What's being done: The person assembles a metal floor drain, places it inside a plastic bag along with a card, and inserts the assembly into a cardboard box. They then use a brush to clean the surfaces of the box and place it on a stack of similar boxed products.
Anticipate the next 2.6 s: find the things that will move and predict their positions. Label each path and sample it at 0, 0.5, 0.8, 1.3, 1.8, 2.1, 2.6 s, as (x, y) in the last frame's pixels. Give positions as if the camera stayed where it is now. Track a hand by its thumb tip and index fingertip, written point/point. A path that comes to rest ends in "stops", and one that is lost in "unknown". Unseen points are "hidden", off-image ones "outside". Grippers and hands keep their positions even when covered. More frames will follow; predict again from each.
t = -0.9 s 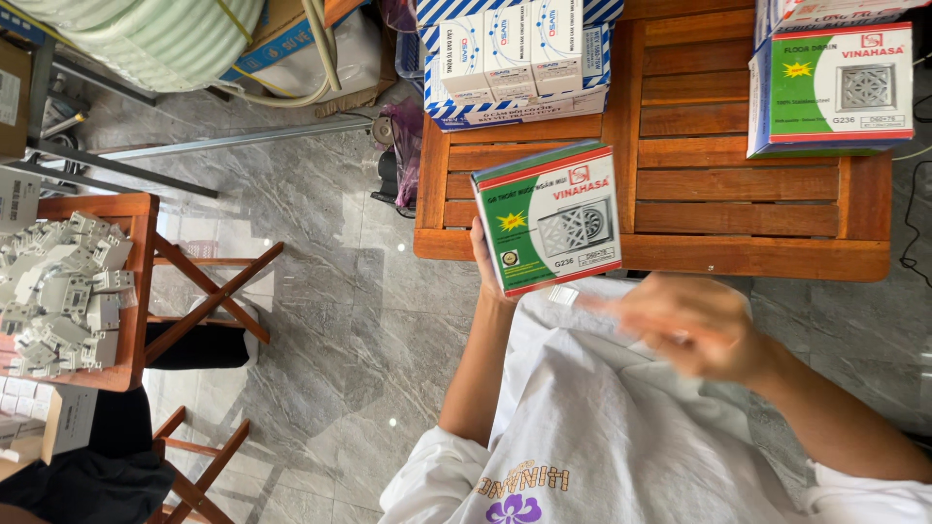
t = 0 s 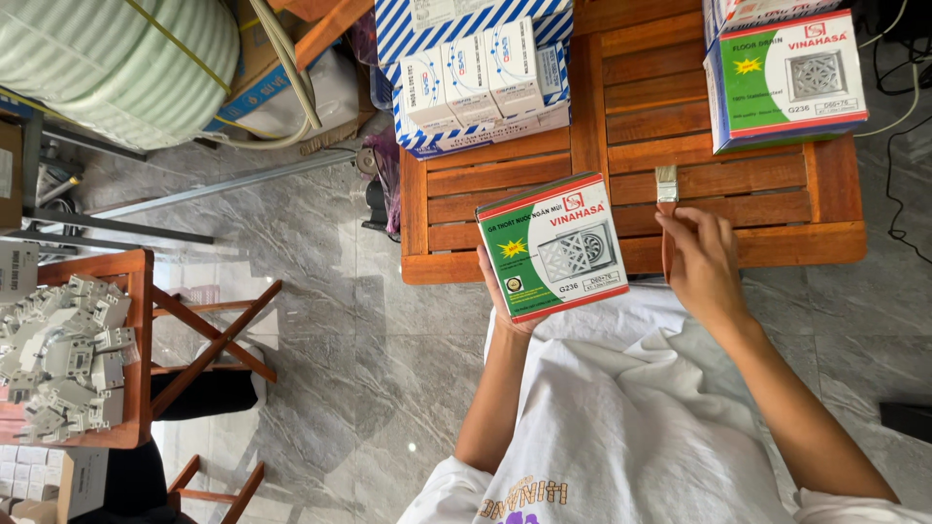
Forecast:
green and white Vinahasa floor drain box: (553, 247) (711, 176) (849, 80) (841, 39) (827, 35) (819, 66) (864, 84)
small paintbrush with wooden handle: (667, 218) (700, 208) (727, 199) stops
left hand: (470, 237)/(547, 220) (627, 172)/(654, 163) (767, 81)/(742, 55) (776, 39)/(755, 22) (785, 27)/(748, 14) (771, 58)/(746, 42) (760, 137)/(746, 107)
right hand: (677, 253)/(656, 221) (783, 185)/(780, 156) outside (907, 35)/(902, 36) (870, 41)/(870, 45) (863, 78)/(862, 86) (922, 90)/outside

